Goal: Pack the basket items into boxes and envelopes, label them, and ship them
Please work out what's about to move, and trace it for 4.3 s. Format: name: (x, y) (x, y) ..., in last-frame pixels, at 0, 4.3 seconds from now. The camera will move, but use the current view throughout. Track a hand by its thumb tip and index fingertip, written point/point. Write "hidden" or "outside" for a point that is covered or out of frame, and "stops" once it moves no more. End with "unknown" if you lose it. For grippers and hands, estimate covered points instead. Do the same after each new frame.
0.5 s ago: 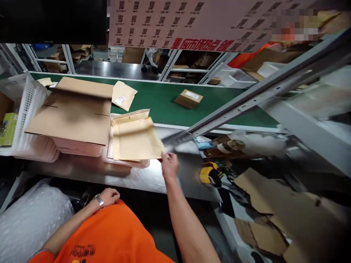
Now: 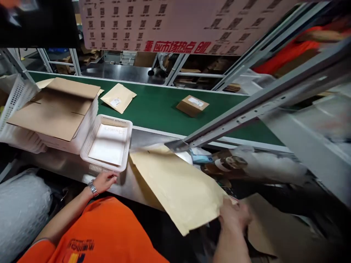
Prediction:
yellow padded envelope: (178, 186) (149, 157)
thin white booklet: (109, 145) (188, 219)
left hand: (116, 178)/(119, 177) (146, 192)/(148, 183)
right hand: (223, 194)/(225, 194) (191, 232)/(188, 231)

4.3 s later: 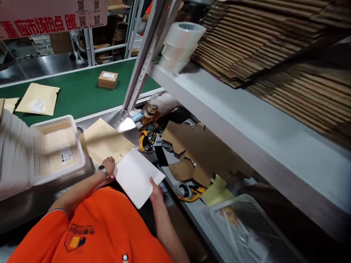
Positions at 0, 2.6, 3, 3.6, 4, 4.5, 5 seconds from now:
yellow padded envelope: (104, 142) (104, 145) (106, 147) (108, 150) stops
left hand: (115, 173)/(113, 164) (104, 174)/(108, 165) (113, 181)/(109, 166) (109, 185)/(109, 172) (113, 185)/(112, 173) (113, 184)/(111, 175) (110, 174)/(111, 170)

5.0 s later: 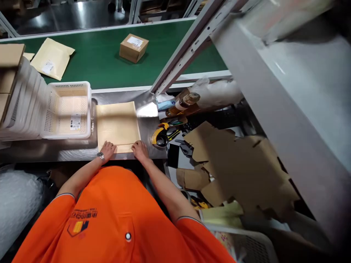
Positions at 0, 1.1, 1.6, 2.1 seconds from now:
small printed shipping label: (76, 122) (76, 122) (80, 117) (84, 111)
left hand: (114, 150)/(116, 147) (101, 158)/(105, 154) (81, 125)/(79, 117) (89, 117)/(94, 112)
right hand: (132, 148)/(132, 149) (136, 148)/(144, 143) (120, 145)/(131, 140) (108, 134)/(111, 133)

